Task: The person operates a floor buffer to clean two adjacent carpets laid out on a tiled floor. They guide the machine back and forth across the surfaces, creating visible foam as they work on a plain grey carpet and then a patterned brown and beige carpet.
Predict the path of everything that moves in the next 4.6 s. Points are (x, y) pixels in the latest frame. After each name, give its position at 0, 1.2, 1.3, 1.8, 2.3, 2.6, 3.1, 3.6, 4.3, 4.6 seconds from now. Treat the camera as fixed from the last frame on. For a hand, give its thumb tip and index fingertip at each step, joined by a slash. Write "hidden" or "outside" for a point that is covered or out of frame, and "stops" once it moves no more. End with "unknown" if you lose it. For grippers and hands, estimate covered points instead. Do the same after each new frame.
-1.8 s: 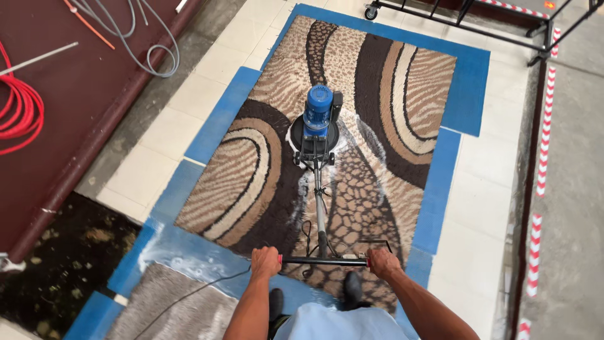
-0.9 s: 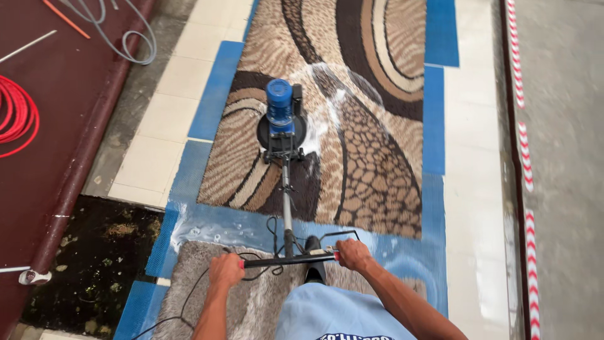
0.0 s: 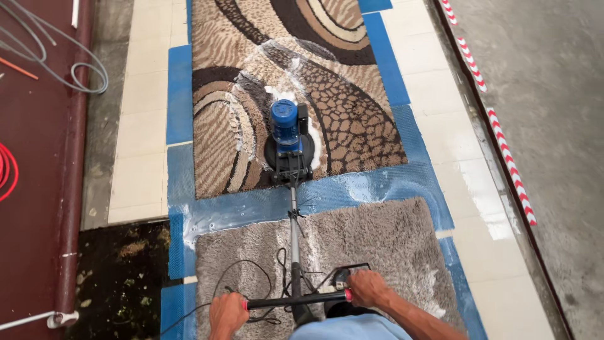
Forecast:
blue and black floor buffer: (290, 161) (340, 108) (337, 101) (299, 78) (258, 79) (245, 88) (249, 123) (296, 145) (349, 96) (342, 65)
left hand: (243, 302)/(240, 305) (278, 231)/(276, 226) (278, 224)/(276, 219) (260, 199)/(258, 198) (238, 195)/(233, 196) (235, 210)/(231, 213) (232, 266)/(229, 268) (251, 299)/(246, 298) (285, 208)/(283, 204) (283, 172)/(278, 171)
right hand: (356, 295)/(360, 289) (366, 252)/(367, 245) (367, 240)/(368, 234) (346, 196)/(347, 193) (318, 181)/(322, 180) (319, 188)/(320, 186) (328, 230)/(331, 225) (363, 283)/(363, 277) (374, 232)/(375, 227) (358, 196)/(358, 191)

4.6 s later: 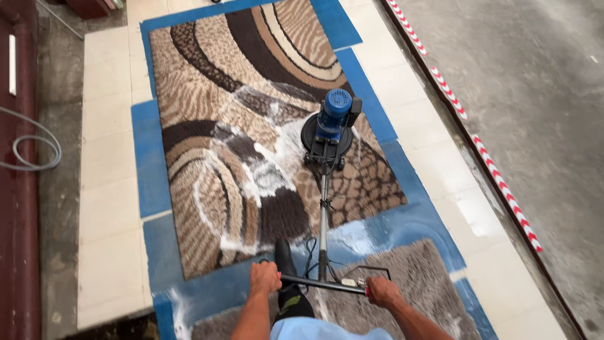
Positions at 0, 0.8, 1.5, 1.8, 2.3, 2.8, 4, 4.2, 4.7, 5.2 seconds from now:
blue and black floor buffer: (327, 146) (261, 115) (239, 140) (252, 154) (289, 151) (326, 115) (274, 61) (262, 55) (234, 54) (213, 64)
left hand: (279, 279)/(272, 278) (236, 240)/(234, 238) (241, 278)/(238, 279) (243, 312)/(242, 312) (259, 296)/(256, 295) (279, 228)/(278, 226) (246, 167)/(243, 167) (240, 160)/(239, 161) (238, 155)/(235, 155) (234, 166)/(230, 170)
right hand: (371, 298)/(369, 291) (325, 226)/(326, 223) (335, 228)/(335, 226) (350, 254)/(347, 249) (374, 268)/(370, 264) (375, 239)/(373, 233) (319, 162)/(320, 159) (312, 148)/(315, 149) (303, 130)/(308, 133) (297, 133)/(300, 134)

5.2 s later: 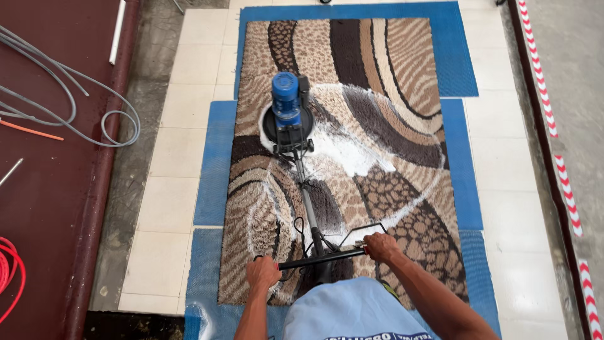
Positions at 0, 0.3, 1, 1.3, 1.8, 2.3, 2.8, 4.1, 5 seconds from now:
blue and black floor buffer: (289, 131) (283, 144) (329, 185) (364, 197) (416, 158) (423, 124) (386, 93) (304, 79) (362, 116)
left hand: (277, 271)/(272, 273) (266, 293)/(259, 292) outside outside (335, 286)/(331, 280) (340, 228)/(339, 226) (313, 203)/(312, 202) (298, 195)/(295, 198) (312, 252)/(309, 253)
right hand: (367, 246)/(370, 248) (368, 259)/(369, 260) outside outside (442, 332)/(441, 323) (426, 275)/(429, 270) (394, 232)/(398, 231) (377, 167)/(382, 169) (426, 249)/(425, 241)

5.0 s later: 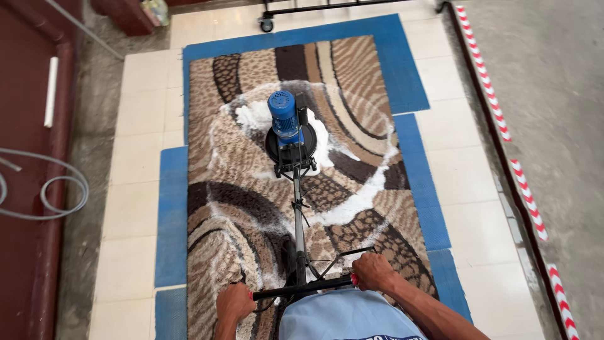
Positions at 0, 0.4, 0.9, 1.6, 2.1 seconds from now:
blue and black floor buffer: (292, 151) (343, 137) (371, 110) (327, 76) (289, 61)
left hand: (249, 302)/(246, 303) (288, 266)/(285, 265) (309, 225)/(306, 225) (273, 191)/(270, 188) (255, 177)/(253, 177)
right hand: (365, 284)/(364, 275) (395, 268)/(396, 269) (402, 247)/(402, 242) (350, 201)/(354, 203) (335, 173)/(335, 171)

